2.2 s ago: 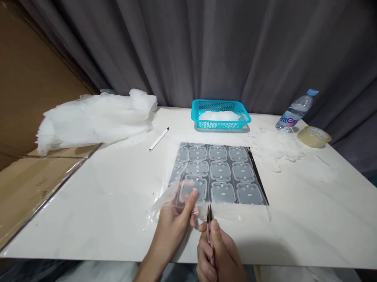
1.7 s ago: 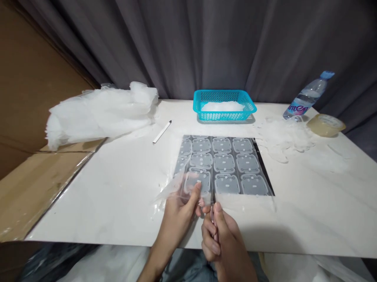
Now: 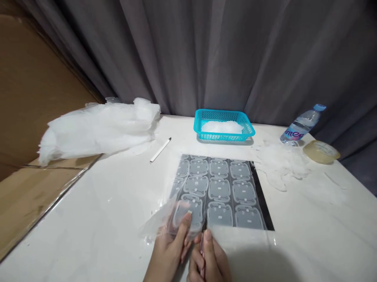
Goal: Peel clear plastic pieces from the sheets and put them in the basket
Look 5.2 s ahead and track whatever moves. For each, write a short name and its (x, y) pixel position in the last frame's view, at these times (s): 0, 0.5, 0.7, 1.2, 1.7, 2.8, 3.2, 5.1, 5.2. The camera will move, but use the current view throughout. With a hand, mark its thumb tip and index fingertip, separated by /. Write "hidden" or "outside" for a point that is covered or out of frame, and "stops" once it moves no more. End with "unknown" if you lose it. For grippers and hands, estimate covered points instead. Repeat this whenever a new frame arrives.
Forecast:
pink-handled snips: (203, 237) (202, 237) (201, 236) (202, 237) (200, 236) (203, 233) (207, 236) (203, 218) (203, 218)
left hand: (194, 209)/(189, 203) (190, 208)/(188, 201) (189, 209)/(188, 203) (191, 210)/(189, 203) (188, 211)/(187, 210) (187, 209)/(185, 204) (184, 206)/(184, 194) unknown

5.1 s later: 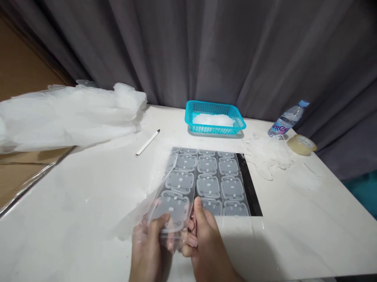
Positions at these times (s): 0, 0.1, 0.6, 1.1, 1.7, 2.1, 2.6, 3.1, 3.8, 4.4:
clear molded plastic sheet: hidden (179, 193) (177, 193) (175, 194) (173, 194) (172, 194) (173, 193) (171, 194) (171, 194) (165, 195)
pink-handled snips: (194, 211) (194, 211) (192, 206) (192, 203) (192, 203) (192, 215) (191, 198) (191, 195) (192, 194) (191, 200)
right hand: (196, 194)/(189, 216) (196, 193)/(189, 215) (197, 194)/(189, 215) (196, 189)/(189, 209) (195, 190)/(188, 211) (195, 198)/(184, 222) (194, 184)/(185, 202) (192, 175)/(191, 199) (192, 174)/(188, 195) (194, 183)/(186, 200)

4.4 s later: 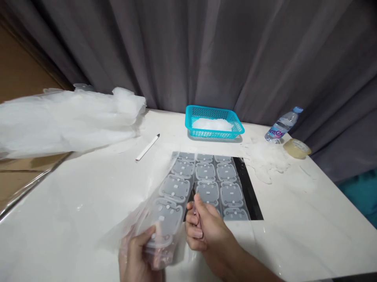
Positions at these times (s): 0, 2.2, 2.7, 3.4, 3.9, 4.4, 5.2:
clear molded plastic sheet: (171, 201) hidden hidden (169, 214) stops
pink-handled snips: (194, 205) (193, 190) (192, 191) (193, 199) (194, 197) (197, 200) (196, 189)
right hand: (198, 188)/(189, 206) (193, 175)/(191, 190) (191, 176)/(189, 189) (192, 176)/(187, 196) (191, 178)/(187, 193) (191, 184)/(188, 200) (190, 176)/(187, 196)

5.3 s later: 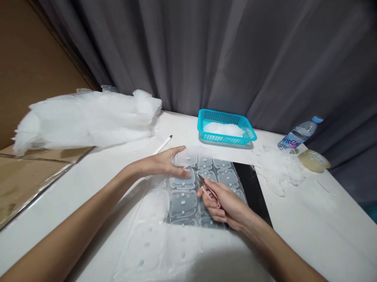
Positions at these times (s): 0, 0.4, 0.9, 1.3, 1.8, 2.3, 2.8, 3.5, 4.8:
pink-handled snips: (207, 190) (208, 184) (201, 184) (199, 182) (198, 182) (196, 182) stops
left hand: (191, 174)/(187, 146) (190, 169)/(186, 147) (189, 165)/(189, 154) (187, 165)/(185, 151) (185, 166)/(187, 156) (185, 167)/(181, 148) (187, 169)/(189, 157) (188, 169)/(187, 160) unknown
right hand: (202, 176)/(197, 195) (199, 167)/(202, 198) (194, 185)/(198, 193) (199, 187)/(198, 185) (199, 191)/(199, 185) (199, 191)/(194, 178) (203, 192)/(199, 175) (201, 191)/(197, 175) (198, 192)/(196, 177)

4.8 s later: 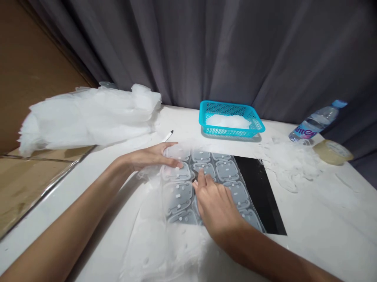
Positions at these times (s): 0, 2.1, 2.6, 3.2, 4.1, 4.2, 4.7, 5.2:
pink-handled snips: (196, 180) (191, 166) (191, 165) (191, 165) (191, 162) (190, 159) (190, 154) (189, 154)
right hand: (201, 189)/(198, 173) (200, 179)/(195, 157) (199, 179)/(194, 158) (200, 183)/(193, 159) (196, 177)/(195, 156) (197, 176)/(194, 154) (197, 171)/(194, 151) (198, 173)/(193, 150)

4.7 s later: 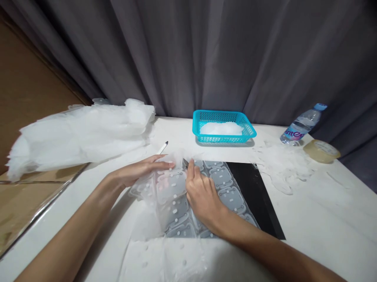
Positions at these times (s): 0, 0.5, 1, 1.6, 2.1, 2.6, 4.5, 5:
clear molded plastic sheet: (170, 216) (169, 214) (167, 215) (166, 214) (166, 214) (165, 215) hidden (103, 220)
pink-handled snips: (186, 165) (186, 165) (187, 162) (185, 155) (186, 155) (184, 154) (223, 158) (228, 156)
left hand: (177, 165)/(176, 165) (173, 163)/(171, 163) (171, 164)/(172, 159) (171, 165)/(174, 161) (171, 165)/(173, 161) (170, 168)/(174, 164) unknown
right hand: (195, 181)/(190, 161) (196, 183)/(189, 160) (190, 180)/(190, 157) (193, 174)/(187, 151) (193, 171)/(187, 153) (186, 165)/(186, 150) (220, 163)/(224, 162) (227, 160)/(231, 160)

